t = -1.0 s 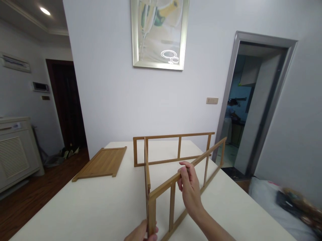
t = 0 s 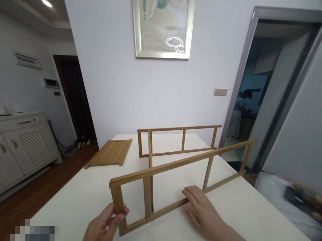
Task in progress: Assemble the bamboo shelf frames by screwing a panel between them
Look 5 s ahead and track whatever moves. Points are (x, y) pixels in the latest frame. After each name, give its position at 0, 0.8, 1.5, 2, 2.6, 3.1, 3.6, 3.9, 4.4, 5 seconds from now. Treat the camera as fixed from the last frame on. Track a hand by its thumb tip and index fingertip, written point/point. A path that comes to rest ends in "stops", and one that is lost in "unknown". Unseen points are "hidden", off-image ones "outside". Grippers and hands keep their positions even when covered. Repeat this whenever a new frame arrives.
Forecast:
bamboo ladder-shaped side frame: (208, 174) (223, 192) (224, 193) (232, 201) outside outside outside (239, 219) (233, 197) (261, 204)
right hand: (187, 205)/(181, 193) (191, 217)/(192, 222) (192, 216)/(193, 218) (193, 213)/(192, 216) (196, 210)/(190, 205) (196, 210)/(189, 203) (197, 210)/(188, 204) (195, 214)/(188, 207) (193, 220)/(187, 213) (211, 239)/outside

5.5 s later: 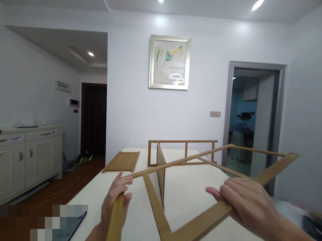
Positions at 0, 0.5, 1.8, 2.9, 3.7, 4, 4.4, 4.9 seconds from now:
bamboo ladder-shaped side frame: (221, 167) (221, 189) (218, 173) (238, 214) (237, 218) (236, 213) (221, 187) (214, 181)
left hand: (132, 192)/(129, 188) (142, 190)/(142, 193) (152, 194)/(152, 198) (160, 232)/(161, 233) (159, 236)/outside (159, 236)/(161, 240) (152, 201)/(151, 206) (153, 196)/(152, 200)
right hand: (211, 189)/(230, 203) (203, 158)/(213, 168) (197, 166)/(195, 160) (192, 203)/(189, 200) (193, 203)/(190, 200) (192, 203)/(189, 201) (189, 206)/(187, 205) (189, 206)/(187, 209)

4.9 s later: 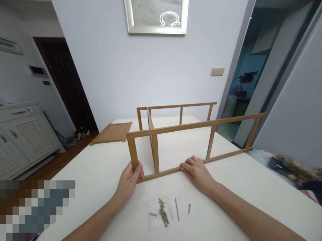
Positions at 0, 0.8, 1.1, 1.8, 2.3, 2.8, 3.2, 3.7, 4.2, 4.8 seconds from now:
bamboo ladder-shaped side frame: (211, 142) (213, 143) (214, 143) (214, 143) (214, 143) (215, 143) (215, 143) (218, 145) (217, 145) (219, 148)
metal screw: (189, 208) (189, 208) (189, 208) (189, 208) (190, 207) (185, 189) (163, 179) (159, 177) stops
left hand: (141, 163)/(141, 167) (139, 160)/(145, 167) (139, 161)/(145, 167) (145, 167)/(145, 169) (144, 166)/(145, 169) (144, 165)/(145, 169) (145, 171)/(145, 169) (144, 175)/(146, 172) (144, 175)/(146, 173) (143, 178)/(146, 179)
right hand: (182, 167)/(180, 168) (183, 167)/(182, 168) (183, 167)/(182, 168) (184, 170)/(179, 170) (196, 214)/(190, 209) (187, 192)/(185, 193) (164, 181)/(159, 183) (163, 177)/(159, 181) (162, 178)/(159, 181) (161, 177)/(161, 180)

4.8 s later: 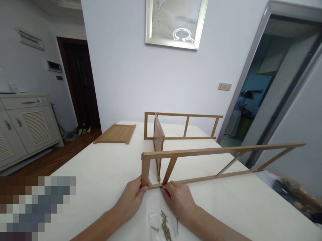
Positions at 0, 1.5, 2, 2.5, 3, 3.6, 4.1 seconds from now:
bamboo ladder-shaped side frame: (229, 164) (227, 160) (226, 159) (223, 158) (224, 158) (221, 156) (221, 157)
silver hex key: (178, 227) (178, 227) (178, 227) (178, 227) (178, 227) (177, 217) (178, 196)
left hand: (147, 186)/(150, 187) (148, 185)/(150, 184) (148, 183)/(149, 181) (147, 182)/(149, 176) (146, 181)/(148, 176) stops
right hand: (165, 187)/(164, 191) (165, 186)/(164, 183) (165, 184)/(166, 185) (163, 184)/(166, 185) (165, 183)/(164, 180) (186, 209)/(176, 213) (182, 196)/(173, 195)

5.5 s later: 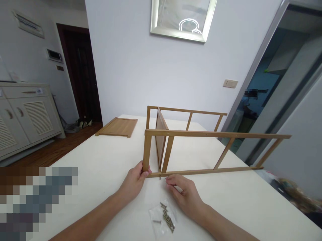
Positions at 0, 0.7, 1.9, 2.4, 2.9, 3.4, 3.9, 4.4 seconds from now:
silver hex key: (175, 187) (162, 183) (169, 189) (179, 202) (186, 213) stops
metal screw: hidden hidden hidden hidden hidden (163, 206) (165, 191) (175, 142)
right hand: (170, 184)/(166, 185) (166, 192)/(163, 196) (171, 189)/(168, 192) (183, 190)/(183, 197) (180, 196)/(175, 194) (170, 208)/(165, 209) (171, 191)/(170, 196) (176, 142)/(173, 141)

